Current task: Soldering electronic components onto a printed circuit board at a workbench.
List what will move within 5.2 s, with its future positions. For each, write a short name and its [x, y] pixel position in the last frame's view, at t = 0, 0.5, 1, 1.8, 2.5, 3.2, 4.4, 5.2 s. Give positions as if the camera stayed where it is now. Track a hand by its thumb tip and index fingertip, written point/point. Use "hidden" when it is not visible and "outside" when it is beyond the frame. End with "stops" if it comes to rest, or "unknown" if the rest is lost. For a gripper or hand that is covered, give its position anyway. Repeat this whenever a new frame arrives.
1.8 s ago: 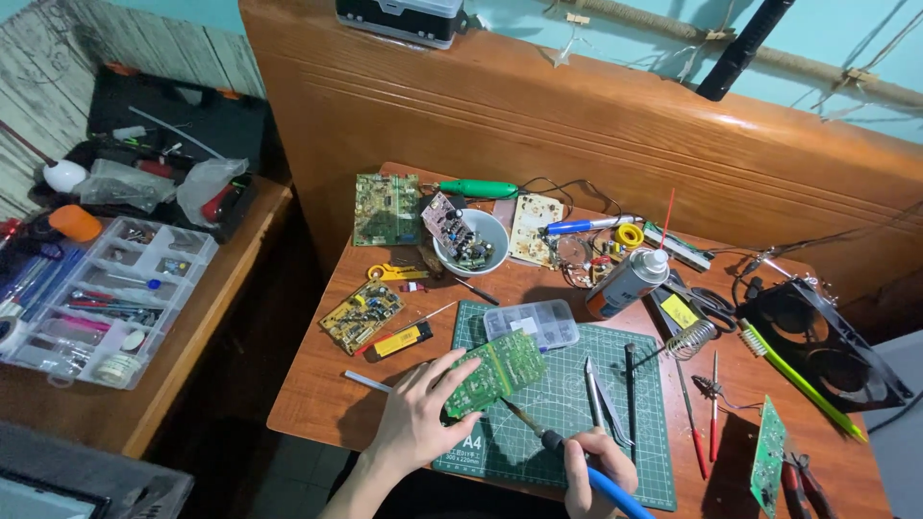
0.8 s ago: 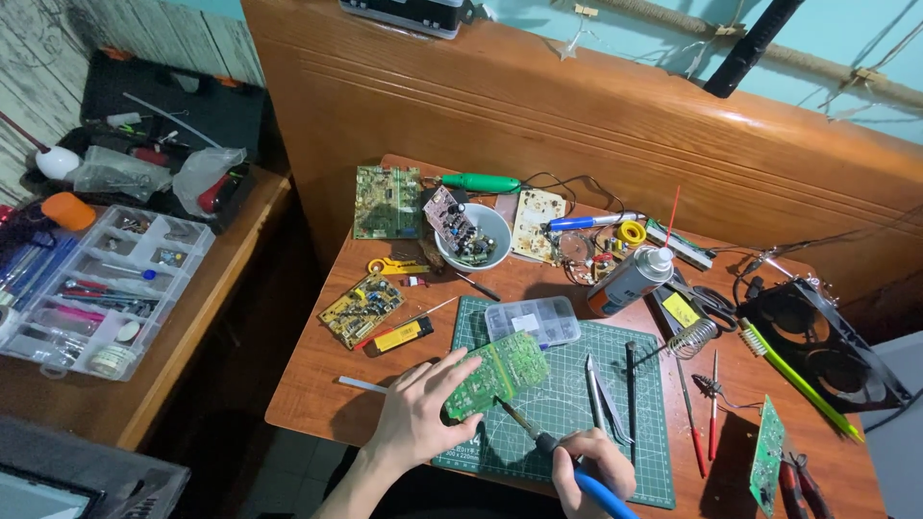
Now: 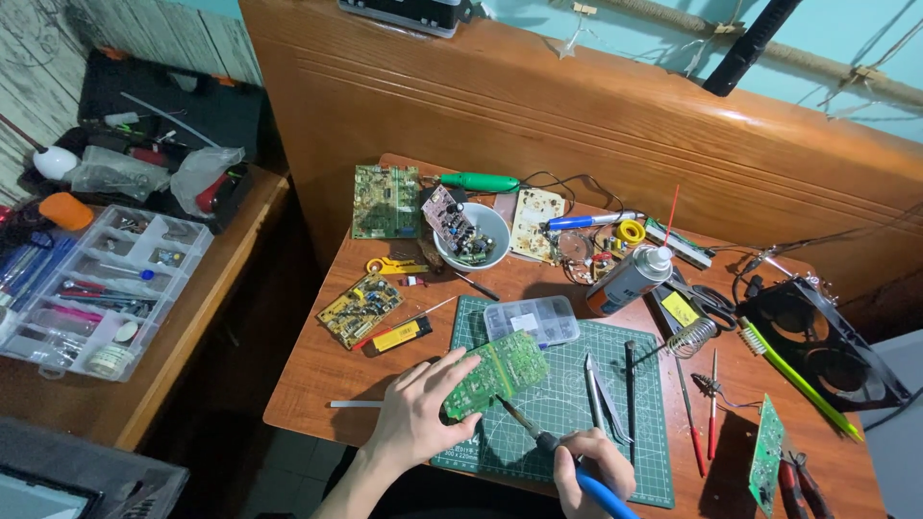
right hand: [558, 446]/[559, 453] [567, 445]/[566, 454] [557, 443]/[558, 454] [566, 449]/[564, 456] [577, 443]/[576, 450] [555, 437]/[566, 430] [558, 440]/[563, 453] [554, 438]/[559, 448]

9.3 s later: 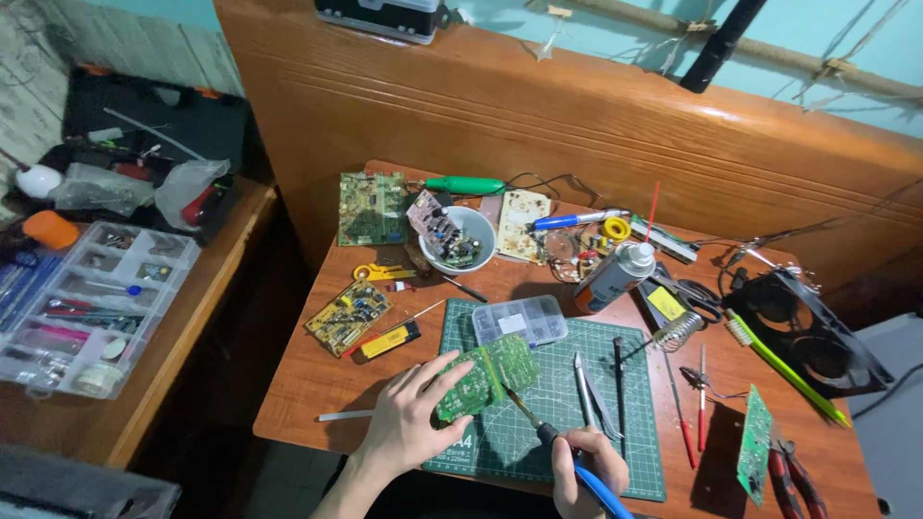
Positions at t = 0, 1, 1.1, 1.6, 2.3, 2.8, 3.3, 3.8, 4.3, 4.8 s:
green printed circuit board: [485, 376] [489, 364] [492, 365] [504, 379] [505, 385] [505, 386] [506, 384] [500, 380] [496, 373] [495, 371]
blue-handled soldering iron: [568, 456] [662, 439] [662, 434] [665, 382] [672, 387] stops
thin black brush: [619, 388] [619, 388] [619, 388] [619, 388] [619, 388] [617, 390] [591, 369] [590, 370] [552, 408] [555, 382]
left hand: [465, 416]/[469, 363] [469, 397]/[474, 352] [471, 400]/[477, 356] [480, 413]/[489, 362] [480, 419]/[494, 364] [481, 422]/[493, 365] [480, 421]/[493, 365] [478, 414]/[487, 361] [475, 407]/[480, 355] [474, 407]/[478, 353]
right hand: [559, 436]/[559, 447] [634, 423]/[646, 401] [636, 414]/[650, 392] [638, 384]/[672, 355] [646, 385]/[681, 365] [609, 390]/[634, 379] [576, 374]/[587, 353] [590, 378]/[598, 350] [576, 376]/[566, 357] [585, 388]/[569, 377]

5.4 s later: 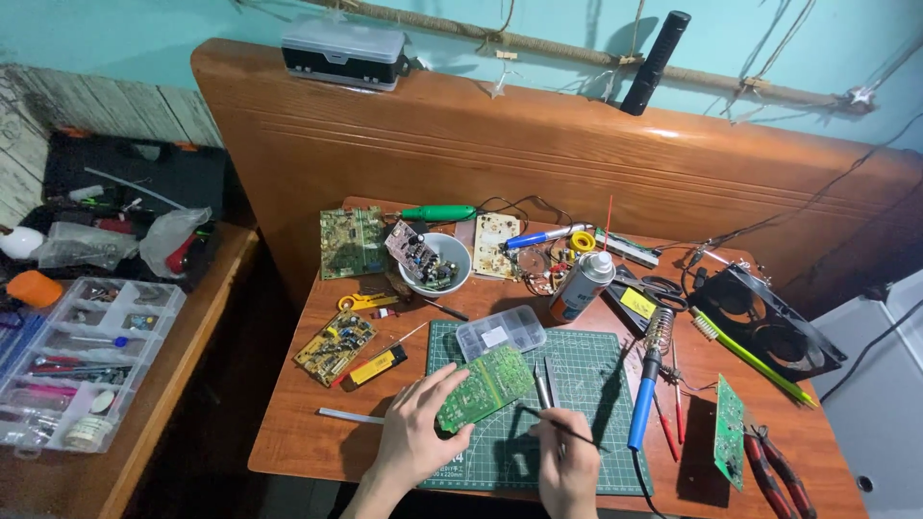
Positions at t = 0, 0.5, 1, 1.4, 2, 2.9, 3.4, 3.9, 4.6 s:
thin black brush: [562, 428] [555, 428] [540, 441] [539, 444] [526, 454] [542, 448] [540, 443] [557, 455] [558, 446]
right hand: [549, 422]/[541, 416] [551, 414]/[539, 405] [537, 413]/[509, 424] [535, 417]/[509, 425] [522, 428]/[495, 448] [546, 421]/[517, 440] [532, 413]/[513, 427] [556, 418]/[532, 447] [554, 416]/[534, 438]

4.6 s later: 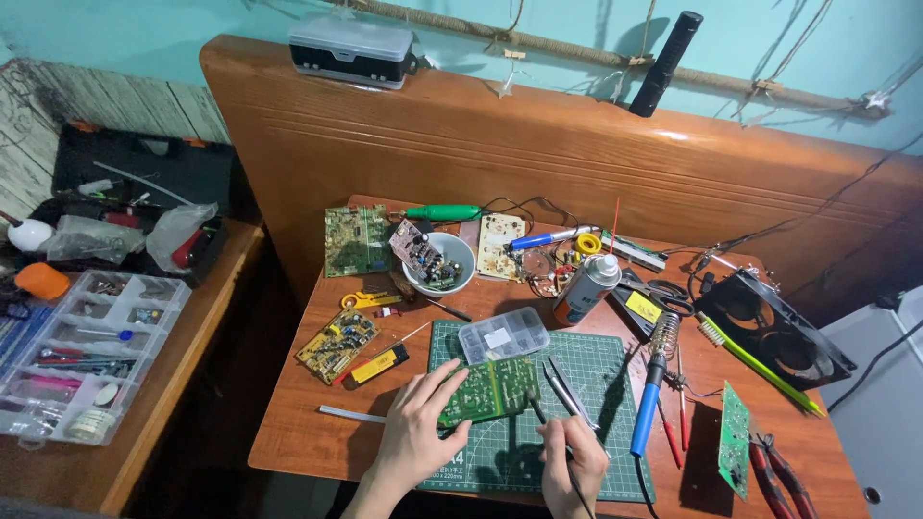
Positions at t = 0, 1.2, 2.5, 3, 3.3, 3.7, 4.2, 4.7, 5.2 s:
thin black brush: [560, 450] [569, 422] [574, 466] [585, 460] [582, 462] [577, 461] [548, 417] [553, 404] [553, 404]
left hand: [466, 421]/[467, 369] [476, 421]/[467, 366] [472, 423]/[460, 368] [476, 435]/[478, 378] [478, 437]/[478, 378] [475, 430]/[472, 373] stops
right hand: [556, 419]/[536, 441] [566, 411]/[552, 395] [587, 433]/[556, 460] [596, 435]/[574, 443] [596, 436]/[564, 450] [600, 446]/[563, 452] [511, 447]/[552, 394] [515, 440]/[548, 391] [572, 262]/[638, 259]

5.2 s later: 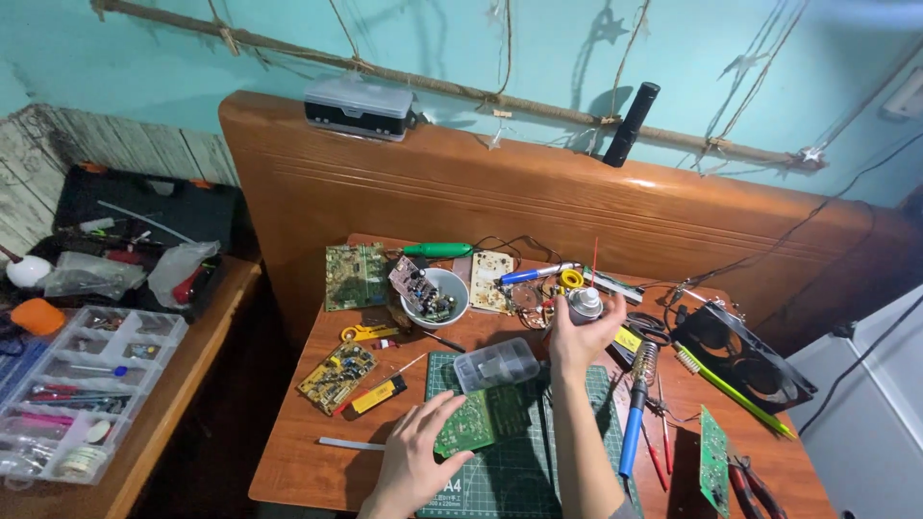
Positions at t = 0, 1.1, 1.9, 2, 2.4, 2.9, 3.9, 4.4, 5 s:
spray can with red straw: [580, 316] [563, 486] [566, 489] [567, 491] [561, 488] [568, 502] [577, 331] stops
left hand: [470, 454]/[462, 395] [463, 445]/[464, 397] [462, 444]/[458, 408] [462, 445]/[454, 409] [462, 445]/[446, 422] [463, 445]/[444, 423] [466, 448]/[452, 392] stops
right hand: [559, 295]/[618, 293] [534, 484]/[548, 440] [536, 485]/[552, 448] [539, 489]/[556, 452] [533, 486]/[549, 450] [538, 501]/[557, 460] [570, 323]/[597, 294] [565, 312]/[598, 288] [540, 417]/[548, 403]

